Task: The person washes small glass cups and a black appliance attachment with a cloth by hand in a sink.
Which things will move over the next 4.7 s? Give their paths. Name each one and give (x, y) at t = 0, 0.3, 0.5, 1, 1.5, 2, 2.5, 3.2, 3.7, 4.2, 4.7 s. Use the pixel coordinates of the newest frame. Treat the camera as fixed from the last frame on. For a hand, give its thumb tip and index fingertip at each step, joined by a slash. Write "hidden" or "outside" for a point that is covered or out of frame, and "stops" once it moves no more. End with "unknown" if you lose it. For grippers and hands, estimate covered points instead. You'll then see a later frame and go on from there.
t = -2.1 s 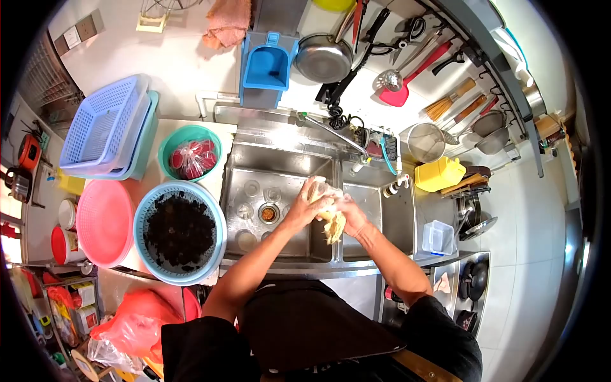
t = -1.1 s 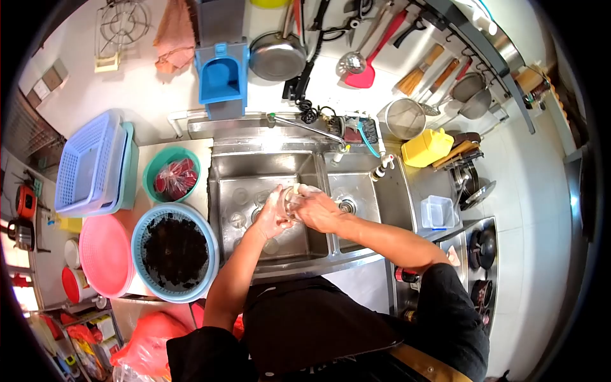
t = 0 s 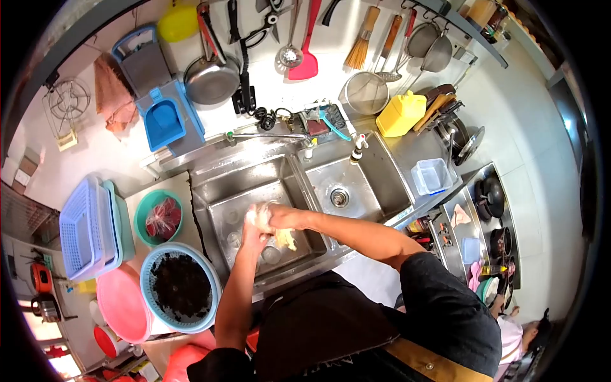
yellow dishcloth: (284, 236) (289, 217) (288, 212) (287, 196) (277, 213) (282, 212) (276, 206) (275, 218) (279, 228) (284, 227) (279, 228)
wide clear glass cup: (262, 218) (255, 217) (259, 216) (268, 215) (273, 218) (275, 215) (271, 208) (265, 220) (263, 220) (268, 226) (262, 220)
left hand: (251, 203)/(268, 206) (235, 209)/(255, 206) (238, 205)/(258, 203) (247, 205)/(267, 207) (263, 207)/(271, 206) (273, 215)/(270, 203) (264, 211)/(263, 199) (269, 217)/(272, 213) (268, 215)/(272, 210) (269, 222)/(273, 214) (258, 219)/(264, 202)
right hand: (265, 224)/(259, 221) (284, 209)/(277, 198) (285, 204)/(276, 189) (288, 187)/(288, 181) (283, 209)/(277, 201) (285, 212)/(284, 205) (285, 212)/(285, 205) (276, 221)/(277, 208) (282, 211)/(283, 209) (279, 220)/(279, 206) (271, 221)/(264, 219)

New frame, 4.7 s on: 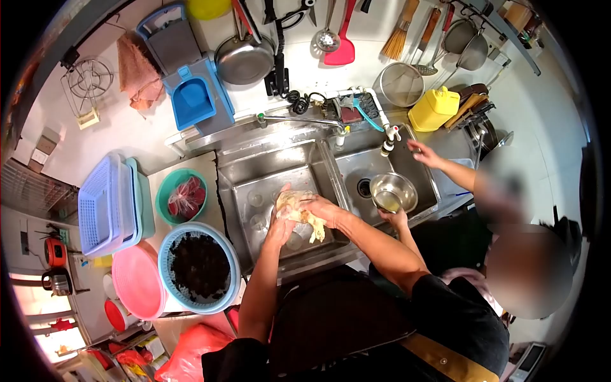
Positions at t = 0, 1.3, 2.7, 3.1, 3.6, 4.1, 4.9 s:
yellow dishcloth: (305, 216) (325, 227) (306, 214) (308, 210) (325, 237) (328, 229) (329, 217)
wide clear glass cup: (290, 206) (302, 211) (288, 209) (290, 209) (307, 229) (317, 236) (319, 234)
left hand: (286, 205)/(293, 188) (293, 195)/(302, 198) (283, 192)/(296, 195) (279, 193)/(295, 196) (303, 222)/(307, 225) (315, 234)/(313, 232) (301, 222)/(298, 225)
right hand: (298, 208)/(292, 205) (314, 219)/(307, 220) (299, 209)/(291, 205) (305, 197)/(301, 191) (320, 231)/(317, 229) (330, 219)/(331, 217) (330, 207)/(327, 204)

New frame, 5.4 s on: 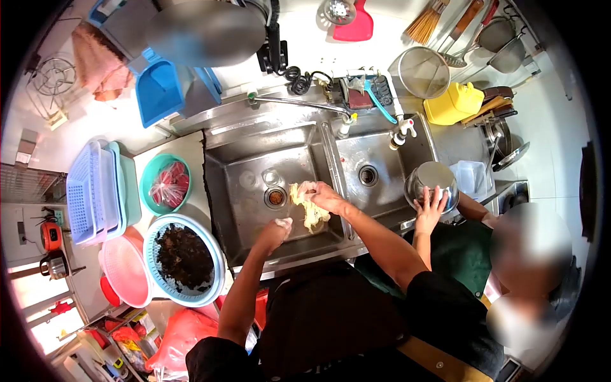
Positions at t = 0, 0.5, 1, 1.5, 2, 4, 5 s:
yellow dishcloth: (310, 206) (308, 202) (320, 220) (305, 205) (302, 196) (311, 243) (314, 226)
small glass cup: (284, 224) (286, 227) (282, 222) (287, 218) (285, 212) (271, 216) hidden
left hand: (291, 224)/(288, 232) (293, 225)/(292, 234) (286, 224)/(280, 226) (290, 213)/(295, 223) (288, 207)/(293, 214) (269, 208)/(270, 211) (301, 195)/(301, 193)
right hand: (305, 197)/(299, 195) (305, 201)/(298, 187) (308, 221)/(307, 215) (308, 193)/(307, 186) (309, 188)/(309, 176) (303, 230)/(311, 228) (308, 217)/(314, 216)

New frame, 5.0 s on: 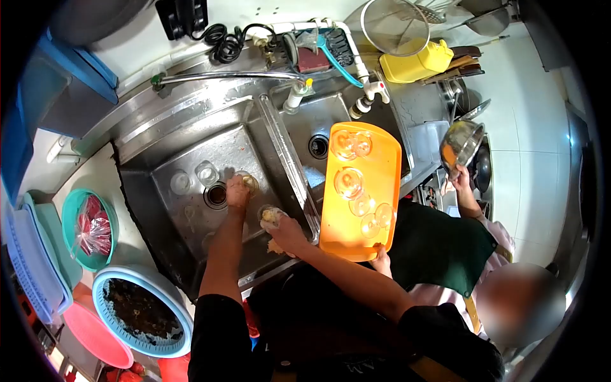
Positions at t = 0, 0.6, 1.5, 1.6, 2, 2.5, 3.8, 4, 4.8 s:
yellow dishcloth: (274, 233) (252, 217) (240, 237) (244, 251) (236, 232) (250, 237) (191, 280) (194, 280) (214, 261)
small glass cup: (239, 182) (227, 227) (226, 252) (218, 258) (230, 244) (212, 245) hidden hidden (200, 263)
left hand: (247, 189)/(246, 186) (230, 228)/(234, 230) (231, 250)/(234, 251) (223, 257)/(223, 255) (233, 243)/(235, 238) (218, 243)/(216, 239) (195, 257)/(200, 248) (197, 257)/(202, 248) (202, 263)/(205, 257)
right hand: (265, 225)/(271, 219) (246, 204)/(240, 186) (236, 230)/(240, 222) (234, 243)/(239, 234) (234, 223)/(232, 219) (244, 234)/(238, 230) (196, 291)/(199, 277) (198, 292)/(202, 277) (211, 271)/(221, 260)

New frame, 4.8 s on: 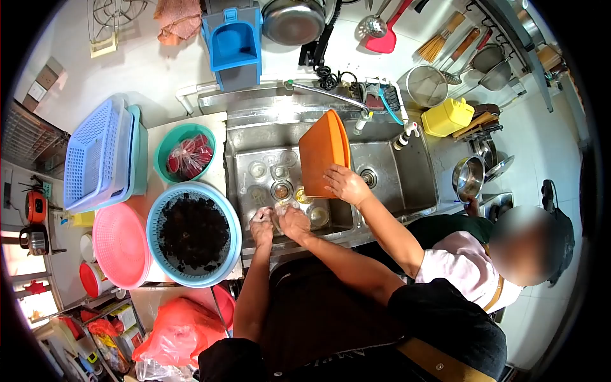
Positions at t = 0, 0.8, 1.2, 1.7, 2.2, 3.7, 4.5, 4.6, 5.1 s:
yellow dishcloth: (282, 209) (305, 215) (321, 217) (345, 200) (347, 196) (323, 178) (329, 184) (330, 188) (326, 194)
small glass cup: (265, 214) (294, 206) (273, 208) hidden hidden hidden hidden hidden hidden
left hand: (267, 214)/(271, 211) (295, 200)/(299, 201) (270, 202)/(272, 201) (294, 194)/(287, 192) (306, 190)/(306, 191) (310, 197)/(313, 195) (306, 195)/(308, 196) (308, 196)/(310, 195) (302, 197)/(310, 197)
right hand: (277, 214)/(285, 212) (304, 214)/(309, 214) (322, 214)/(326, 213) (344, 192)/(340, 191) (347, 184)/(343, 185) (328, 179)/(327, 174) (331, 176)/(329, 166) (326, 177)/(325, 169) (326, 178)/(319, 172)

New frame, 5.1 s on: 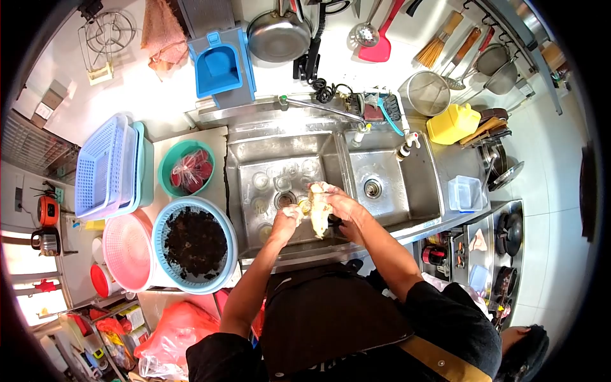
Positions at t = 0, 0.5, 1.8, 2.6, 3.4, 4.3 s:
yellow dishcloth: (318, 210) (316, 193) (317, 230) (332, 210) (311, 206) (301, 214)
small glass cup: (301, 208) (308, 209) (284, 217) hidden hidden hidden
left hand: (296, 213)/(304, 213) (311, 211)/(316, 210) (281, 214)/(284, 215) (300, 206)/(295, 203) (296, 203)/(296, 206) (293, 193)/(301, 199)
right hand: (317, 195)/(311, 188) (316, 185)/(312, 182) (309, 228)/(312, 218) (328, 209)/(334, 200) (309, 207)/(309, 201) (306, 228)/(305, 220)

